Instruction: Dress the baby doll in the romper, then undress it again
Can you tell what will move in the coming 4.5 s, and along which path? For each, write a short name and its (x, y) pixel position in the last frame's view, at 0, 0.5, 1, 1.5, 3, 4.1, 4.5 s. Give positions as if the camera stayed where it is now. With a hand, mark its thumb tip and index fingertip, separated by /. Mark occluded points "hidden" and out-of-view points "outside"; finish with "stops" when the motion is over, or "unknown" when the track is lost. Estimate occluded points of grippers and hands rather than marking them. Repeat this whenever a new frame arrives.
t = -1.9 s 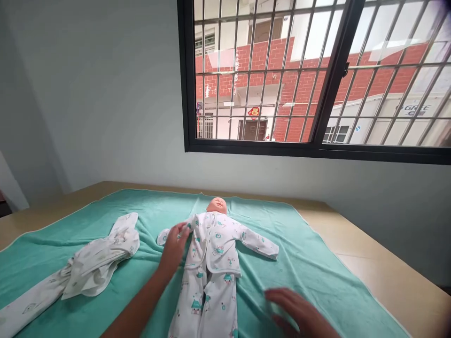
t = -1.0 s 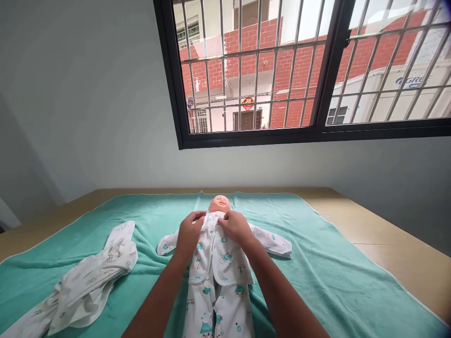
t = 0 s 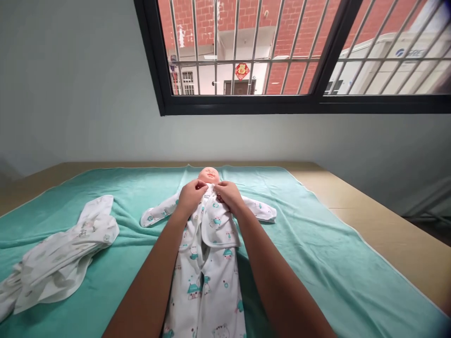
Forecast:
left hand: (209, 187)/(208, 189) (207, 179)/(206, 181) (209, 183)/(211, 184) (208, 183)/(209, 185) (207, 188)/(205, 178) (207, 189)/(204, 179) (208, 193)/(208, 184)
right hand: (215, 189)/(218, 192) (215, 182)/(215, 185) (211, 184)/(211, 186) (210, 186)/(209, 186) (208, 189)/(209, 187) (210, 186)/(204, 184) (208, 186)/(209, 186)

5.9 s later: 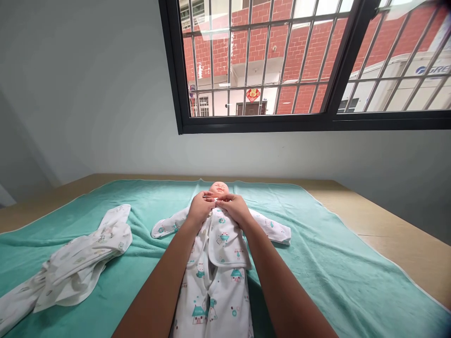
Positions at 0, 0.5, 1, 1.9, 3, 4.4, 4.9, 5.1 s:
left hand: (217, 207)/(214, 196) (217, 204)/(215, 197) (217, 203)/(218, 200) (218, 197)/(217, 200) (215, 198)/(214, 195) (212, 224)/(215, 220) (212, 216)/(211, 220) (216, 212)/(213, 219)
right hand: (217, 203)/(217, 204) (218, 201)/(218, 205) (219, 200)/(223, 205) (219, 199)/(219, 201) (218, 202)/(216, 201) (220, 222)/(220, 226) (224, 219)/(223, 222) (225, 218)/(222, 217)

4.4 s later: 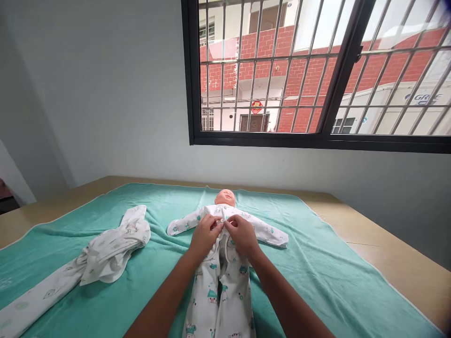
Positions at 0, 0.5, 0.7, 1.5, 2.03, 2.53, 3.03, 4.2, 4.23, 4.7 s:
left hand: (222, 224)/(223, 221) (222, 217)/(221, 221) (225, 214)/(223, 220) (226, 215)/(223, 219) (229, 214)/(224, 218) (224, 222)/(223, 215) (224, 222)/(221, 216) unknown
right hand: (228, 223)/(227, 227) (231, 221)/(230, 223) (232, 219)/(230, 219) (227, 222)/(221, 218) (225, 224)/(220, 224) (228, 227)/(221, 226) (225, 221)/(220, 217) stops

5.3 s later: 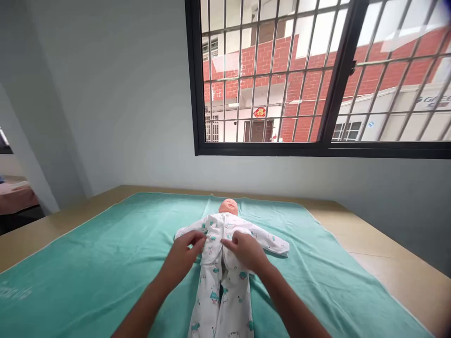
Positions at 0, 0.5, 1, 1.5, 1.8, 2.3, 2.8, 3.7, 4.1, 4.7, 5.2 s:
left hand: (200, 243)/(203, 247) (217, 248)/(220, 244) (220, 242)/(222, 246) (221, 243)/(223, 245) (217, 237)/(217, 242) (219, 239)/(218, 243) (219, 242)/(219, 245) (219, 244)/(221, 246) (217, 246)/(220, 247) (201, 238)/(204, 230) (178, 233)/(175, 237)
right hand: (224, 238)/(234, 245) (221, 264)/(224, 257) (222, 243)/(229, 252) (226, 243)/(228, 251) (228, 238)/(231, 248) (222, 238)/(224, 248) (223, 239)/(224, 251) (221, 249)/(221, 250) (219, 247)/(222, 250) (225, 243)/(224, 239) (281, 241)/(285, 247)

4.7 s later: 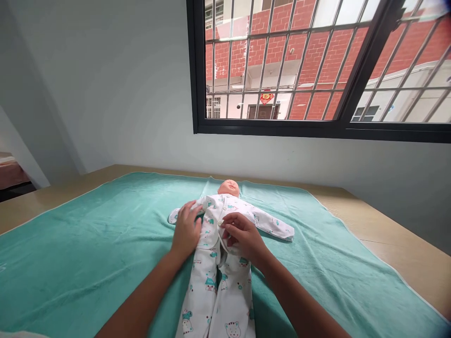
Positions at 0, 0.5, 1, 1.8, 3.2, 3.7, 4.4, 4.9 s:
white baby top with teal prints: (224, 223) (226, 224) (227, 226) (225, 225) (228, 229) (233, 221) stops
left hand: (198, 220)/(202, 211) (174, 213)/(171, 218) (165, 209)/(161, 213) (207, 253)/(209, 247) (207, 247)/(196, 248) (216, 251)/(210, 244) (211, 237)/(202, 246) (212, 244)/(219, 242)
right hand: (227, 225)/(226, 221) (288, 226)/(291, 232) (297, 225)/(297, 228) (245, 260)/(249, 260) (243, 266)/(248, 267) (251, 258)/(248, 251) (263, 248)/(261, 251) (257, 258)/(247, 253)

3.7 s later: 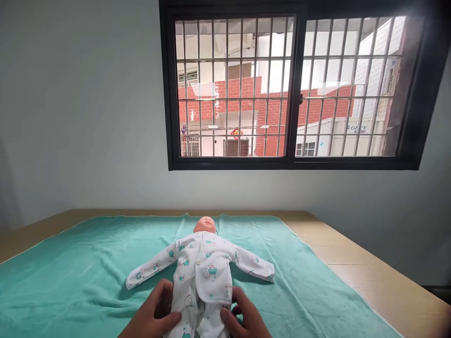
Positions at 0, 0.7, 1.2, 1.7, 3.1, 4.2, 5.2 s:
left hand: (181, 313)/(176, 304) (176, 294)/(165, 310) (176, 304)/(185, 299) (183, 309)/(193, 296) (165, 311)/(180, 288) (164, 320)/(166, 318) outside
right hand: (221, 312)/(220, 303) (233, 296)/(231, 300) (227, 310)/(215, 306) (226, 317)/(210, 300) (218, 328)/(206, 323) outside outside

